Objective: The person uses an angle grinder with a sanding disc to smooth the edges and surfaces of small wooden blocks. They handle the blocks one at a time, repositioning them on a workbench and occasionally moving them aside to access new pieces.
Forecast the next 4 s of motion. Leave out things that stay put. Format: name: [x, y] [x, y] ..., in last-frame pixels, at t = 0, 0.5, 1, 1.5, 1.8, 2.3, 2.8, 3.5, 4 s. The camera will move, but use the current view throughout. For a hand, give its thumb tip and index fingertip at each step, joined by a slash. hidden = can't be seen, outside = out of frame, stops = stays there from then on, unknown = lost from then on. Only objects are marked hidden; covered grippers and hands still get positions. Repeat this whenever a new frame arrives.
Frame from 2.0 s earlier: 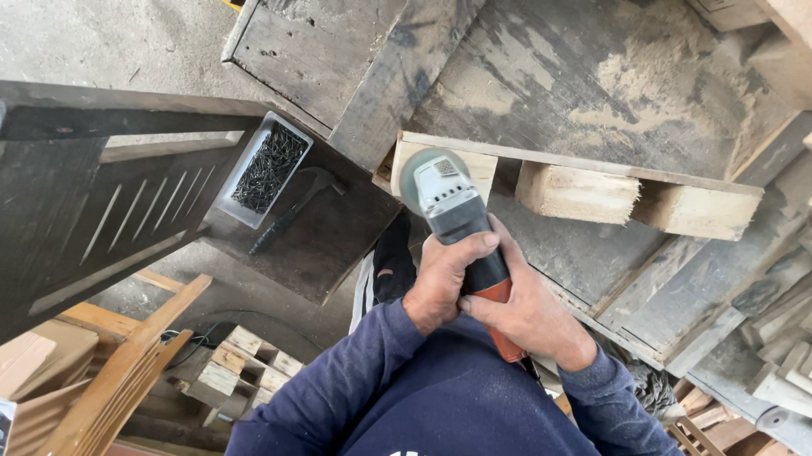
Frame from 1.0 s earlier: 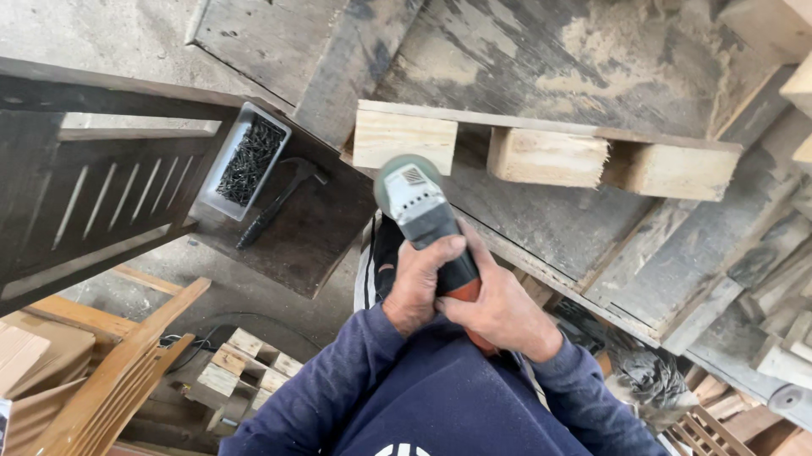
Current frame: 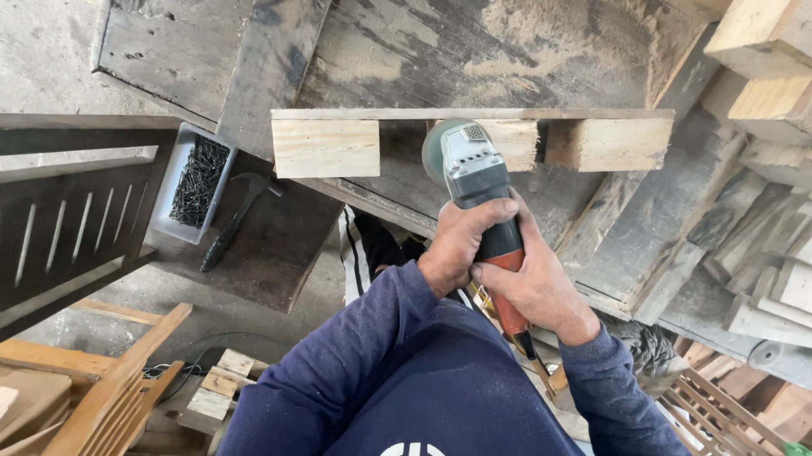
angle grinder with sanding disc: [485, 203] [485, 220] [478, 248] [526, 247] [551, 253] [592, 248] [516, 230] [559, 223] [504, 219]
left hand: [508, 214]/[509, 208] [510, 230]/[510, 221] [502, 250]/[500, 237] [550, 258]/[544, 242] [576, 262]/[571, 249] [612, 258]/[607, 251] [541, 242]/[536, 230] [580, 235]/[572, 227] [529, 232]/[525, 223]
right hand: [481, 278]/[511, 200] [483, 290]/[511, 212] [475, 309]/[502, 226] [518, 310]/[547, 237] [548, 316]/[574, 242] [575, 311]/[599, 252] [513, 301]/[546, 220] [539, 284]/[576, 220] [496, 287]/[531, 215]

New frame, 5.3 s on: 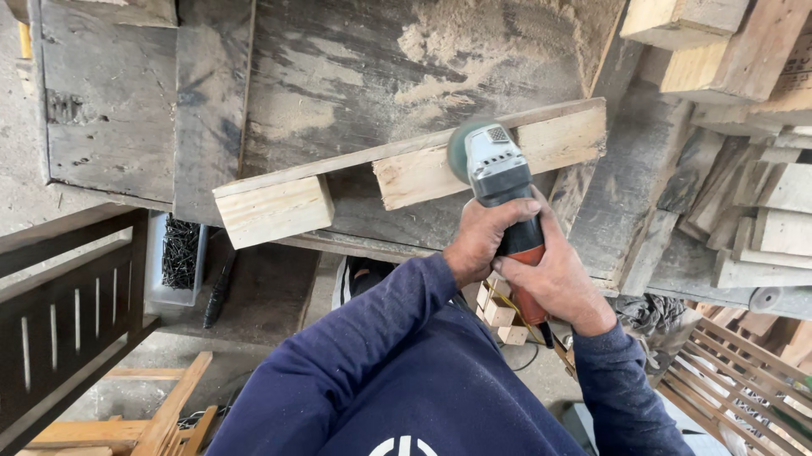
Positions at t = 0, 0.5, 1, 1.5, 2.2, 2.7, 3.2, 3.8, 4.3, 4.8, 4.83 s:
angle grinder with sanding disc: [506, 198] [518, 192] [478, 220] [467, 212] [482, 216] [461, 250] [439, 256] [469, 229] [423, 249] [475, 241] [481, 239]
left hand: [531, 207]/[531, 201] [544, 205]/[542, 198] [503, 228]/[498, 220] [488, 234]/[484, 225] [508, 240]/[502, 234] [491, 256]/[487, 245] [469, 256]/[466, 243] [493, 243]/[487, 234] [449, 257]/[445, 247] [500, 257]/[491, 244] [507, 255]/[498, 243]
right hand: [500, 264]/[533, 193] [514, 264]/[549, 186] [476, 287]/[497, 219] [464, 288]/[484, 217] [473, 297]/[488, 247] [464, 314]/[479, 245] [448, 318]/[465, 235] [465, 300]/[480, 237] [430, 319]/[440, 248] [467, 312]/[483, 249] [472, 310]/[488, 250]

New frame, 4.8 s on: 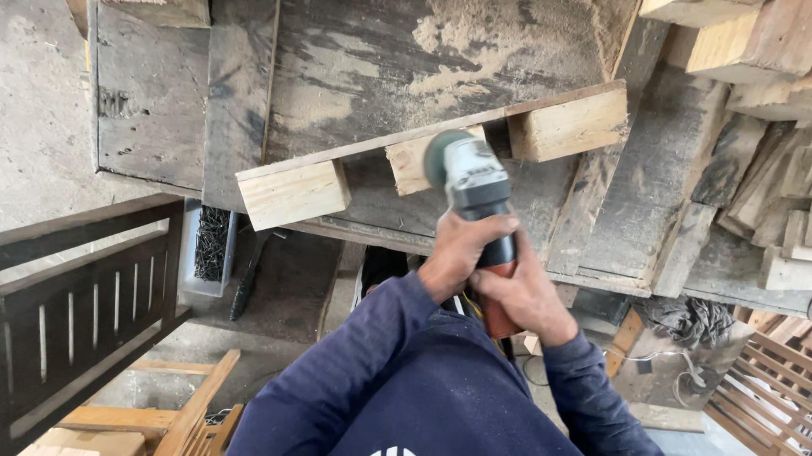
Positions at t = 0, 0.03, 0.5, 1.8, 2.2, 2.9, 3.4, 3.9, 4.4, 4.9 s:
angle grinder with sanding disc: [483, 212] [489, 211] [426, 266] [560, 168] [624, 147] [594, 135] [647, 141] [616, 141] [586, 138] [650, 146]
left hand: [506, 225]/[499, 215] [514, 224]/[506, 214] [453, 267]/[449, 259] [592, 174]/[582, 174] [655, 153]/[643, 153] [621, 136]/[613, 138] [678, 146]/[664, 145] [645, 145]/[637, 147] [617, 139]/[608, 140] [681, 151]/[668, 148]
right hand: [473, 282]/[493, 223] [478, 280]/[498, 225] [445, 328]/[447, 248] [554, 223]/[567, 178] [602, 203]/[634, 155] [597, 193]/[621, 123] [640, 196]/[676, 137] [607, 198]/[644, 132] [594, 195]/[614, 128] [637, 200]/[667, 152]

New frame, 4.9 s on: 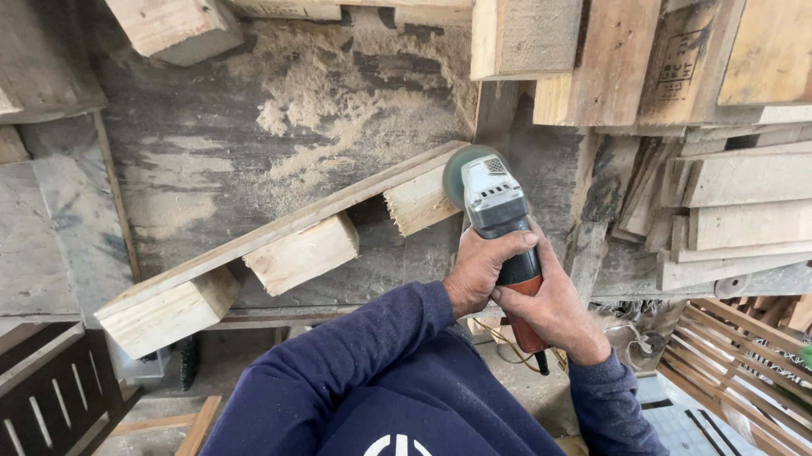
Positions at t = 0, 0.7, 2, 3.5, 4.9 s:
angle grinder with sanding disc: [505, 228] [508, 254] [478, 284] [481, 264] [443, 285]
left hand: [527, 238]/[523, 225] [537, 263]/[532, 253] [506, 287]/[503, 274] [503, 287]/[502, 279] [463, 286]/[464, 275]
right hand: [496, 293]/[529, 221] [500, 313]/[519, 263] [469, 338]/[499, 275] [473, 337]/[500, 269] [440, 347]/[462, 270]

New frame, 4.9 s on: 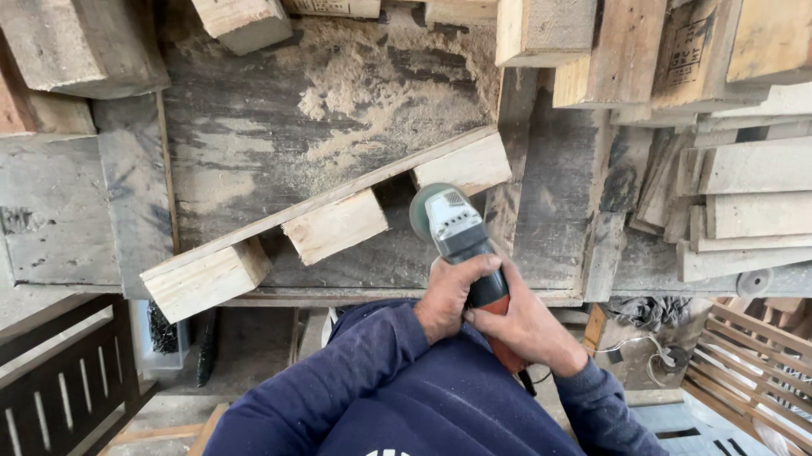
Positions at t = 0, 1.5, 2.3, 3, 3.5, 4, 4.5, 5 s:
angle grinder with sanding disc: [468, 252] [521, 254] [471, 277] [540, 248] [468, 280] [491, 267] [474, 249] [458, 242]
left hand: [488, 251]/[488, 244] [546, 266]/[540, 251] [494, 287]/[488, 270] [559, 261]/[557, 248] [492, 289]/[487, 274] [518, 270]/[514, 260] [498, 264]/[494, 255] [479, 252]/[478, 245]
right hand: [466, 309]/[486, 239] [514, 309]/[544, 243] [471, 335]/[494, 262] [521, 304]/[548, 249] [471, 341]/[493, 264] [488, 323]/[516, 250] [473, 317]/[498, 250] [457, 309]/[480, 235]

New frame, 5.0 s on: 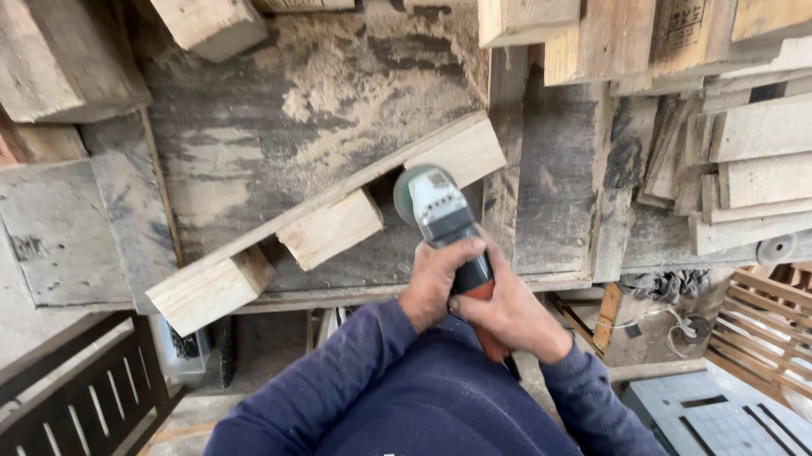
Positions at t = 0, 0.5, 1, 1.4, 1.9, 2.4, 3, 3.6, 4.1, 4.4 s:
angle grinder with sanding disc: [455, 236] [475, 221] [492, 188] [498, 194] [490, 236] [453, 242] [467, 226] [497, 193] [540, 238] [534, 255]
left hand: [477, 244]/[477, 236] [498, 224]/[498, 216] [513, 211]/[511, 207] [524, 219]/[521, 215] [514, 243]/[510, 235] [475, 249]/[474, 238] [489, 235]/[489, 221] [521, 201]/[519, 189] [563, 255]/[561, 239] [556, 272]/[552, 246]
right hand: [458, 304]/[479, 226] [469, 279]/[499, 215] [479, 261]/[507, 205] [487, 270]/[510, 219] [477, 294]/[500, 241] [457, 303]/[482, 219] [471, 286]/[494, 202] [496, 253]/[524, 174] [509, 287]/[538, 251] [505, 295]/[529, 261]

